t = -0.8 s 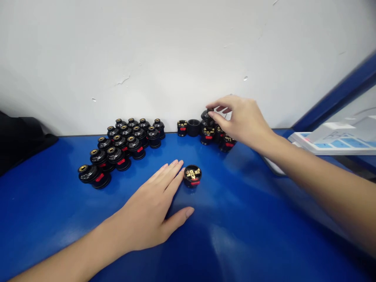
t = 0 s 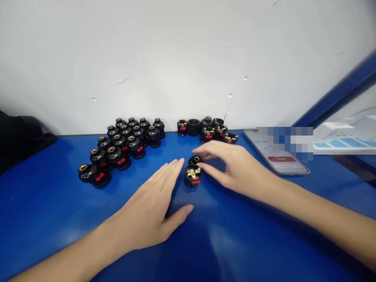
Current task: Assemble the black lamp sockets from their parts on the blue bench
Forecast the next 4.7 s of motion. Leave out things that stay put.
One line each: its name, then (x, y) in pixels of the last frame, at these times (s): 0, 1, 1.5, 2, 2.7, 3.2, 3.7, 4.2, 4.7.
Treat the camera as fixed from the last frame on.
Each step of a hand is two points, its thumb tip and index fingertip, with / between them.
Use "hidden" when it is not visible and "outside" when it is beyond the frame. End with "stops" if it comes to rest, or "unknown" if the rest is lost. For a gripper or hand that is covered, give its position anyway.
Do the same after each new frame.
black socket body with red switch: (193, 176) (193, 176) (193, 176) (192, 180) (188, 177) (190, 181) (191, 184) (192, 185) (192, 181)
black threaded ring: (194, 123) (203, 135) (204, 168) (202, 167) (204, 179) (204, 184) (205, 182) stops
left hand: (188, 206)/(188, 162) (186, 204)/(195, 165) (185, 200)/(194, 166) (184, 188)/(202, 179) (187, 184)/(189, 171) (188, 184)/(189, 174) (191, 191)/(195, 179) (189, 194)/(196, 176) (186, 188)/(188, 172)
right hand: (202, 159)/(194, 153) (211, 137)/(207, 142) (212, 172)/(203, 175) (210, 173)/(205, 164) (208, 189)/(201, 174) (206, 191)/(203, 181) (204, 197)/(201, 176) (205, 198)/(204, 178) (205, 197)/(204, 177)

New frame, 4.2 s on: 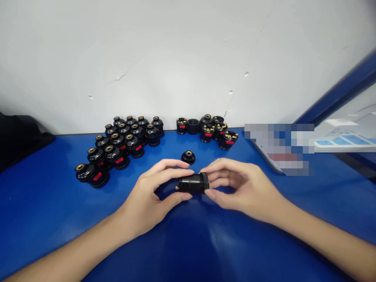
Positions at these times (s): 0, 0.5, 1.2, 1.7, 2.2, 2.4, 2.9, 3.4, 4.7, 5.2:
left hand: (189, 193)/(196, 175) (186, 187)/(188, 171) (179, 176)/(183, 166) (186, 189)/(184, 163) (189, 197)/(182, 158) (189, 192)/(186, 163) (190, 198)/(187, 162) (188, 188)/(183, 161) (194, 203)/(184, 156) (184, 184)/(182, 161)
right hand: (204, 197)/(204, 177) (205, 196)/(204, 176) (205, 202)/(204, 182) (205, 200)/(204, 181) (205, 199)/(204, 181) (205, 202)/(204, 183) (205, 202)/(204, 183) (205, 202)/(205, 183) (205, 205)/(205, 184) (205, 206)/(205, 184)

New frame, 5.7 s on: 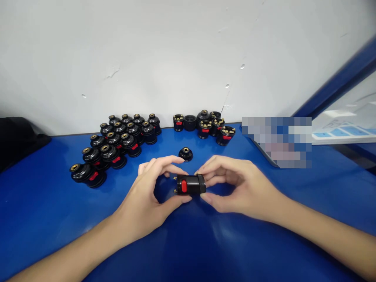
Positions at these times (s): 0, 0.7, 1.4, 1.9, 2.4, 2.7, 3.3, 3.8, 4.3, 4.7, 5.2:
black socket body with red switch: (189, 185) (189, 185) (189, 183) (188, 181) (190, 186) (189, 183) (202, 171) (201, 175) (194, 174) (193, 179) (195, 178)
black domed cap with brass nut: (186, 154) (186, 154) (186, 154) (186, 154) (186, 154) (186, 154) (186, 154) (174, 172) (178, 173) (177, 177) (179, 177)
black threaded ring: (201, 183) (202, 183) (203, 184) (200, 181) (201, 185) (200, 181) (198, 175) (197, 177) (207, 176) (207, 181) (208, 178)
left hand: (185, 192)/(183, 162) (187, 193)/(189, 174) (188, 188)/(183, 167) (185, 186)/(185, 174) (189, 195)/(190, 182) (186, 190)/(186, 177) (174, 178)/(177, 155) (173, 177)/(180, 167) (179, 179)/(184, 163) (182, 182)/(185, 170) (188, 193)/(183, 160)
right hand: (202, 200)/(200, 181) (201, 199)/(203, 181) (202, 199)/(202, 182) (201, 194)/(194, 174) (201, 201)/(197, 180) (201, 193)/(194, 174) (201, 182)/(209, 172) (201, 184)/(199, 173) (203, 181)/(196, 170) (203, 185)/(194, 174) (201, 186)/(196, 172)

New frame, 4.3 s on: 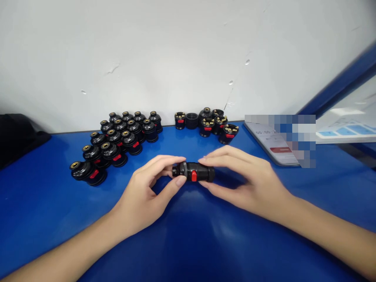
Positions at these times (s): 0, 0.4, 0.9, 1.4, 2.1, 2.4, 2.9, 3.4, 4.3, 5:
black socket body with red switch: (197, 172) (196, 178) (198, 176) (197, 180) (196, 180) (197, 182) (194, 177) (155, 152) (147, 144) (147, 144)
black domed cap with brass nut: (180, 171) (180, 175) (182, 175) (181, 178) (180, 180) (179, 183) (181, 173) (152, 145) (143, 137) (143, 137)
black threaded ring: (211, 174) (210, 180) (211, 177) (210, 180) (208, 180) (209, 181) (204, 180) (158, 157) (149, 149) (149, 149)
left hand: (182, 177)/(187, 161) (185, 180)/(188, 168) (190, 192)/(185, 158) (187, 186)/(189, 168) (187, 189)/(189, 170) (187, 191)/(190, 174) (182, 183)/(187, 165) (154, 155)/(157, 137) (173, 182)/(180, 153) (173, 181)/(176, 153)
right hand: (206, 179)/(199, 168) (206, 184)/(197, 172) (204, 185)/(199, 171) (203, 187)/(199, 173) (202, 190)/(197, 173) (201, 193)/(198, 176) (201, 194)/(192, 168) (206, 186)/(192, 167) (209, 173)/(196, 154) (181, 128)/(174, 117)

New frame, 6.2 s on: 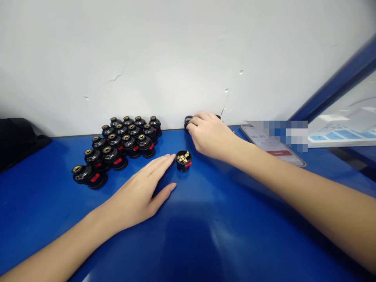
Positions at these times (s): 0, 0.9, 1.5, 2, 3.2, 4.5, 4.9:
black socket body with red switch: (184, 161) (184, 161) (188, 178) (185, 176) (186, 171) stops
black threaded ring: (190, 121) (202, 161) (203, 163) (203, 162) (200, 172) stops
left hand: (172, 184)/(177, 157) (172, 184)/(178, 159) (180, 186)/(187, 168) (179, 185)/(181, 169) (186, 182)/(186, 167) (185, 174)/(184, 165) (188, 184)/(188, 169)
right hand: (194, 132)/(191, 132) (198, 174)/(192, 158) (192, 186)/(188, 163) (205, 166)/(198, 158) (201, 186)/(202, 168) (202, 184)/(198, 166) (201, 173)/(199, 162)

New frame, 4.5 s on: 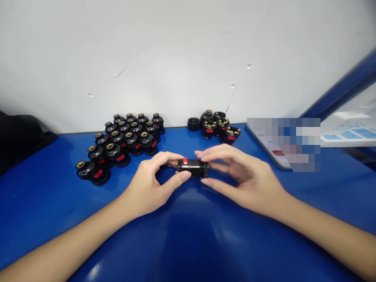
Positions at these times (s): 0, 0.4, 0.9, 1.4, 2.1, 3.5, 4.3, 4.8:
left hand: (188, 173)/(187, 163) (191, 183)/(191, 167) (195, 184)/(191, 154) (191, 176)/(182, 148) (189, 173)/(184, 152) (195, 191)/(181, 142) (189, 178)/(183, 149) (194, 186)/(184, 146)
right hand: (206, 183)/(202, 164) (205, 171)/(203, 160) (204, 175)/(203, 163) (205, 178)/(205, 162) (204, 181)/(201, 163) stops

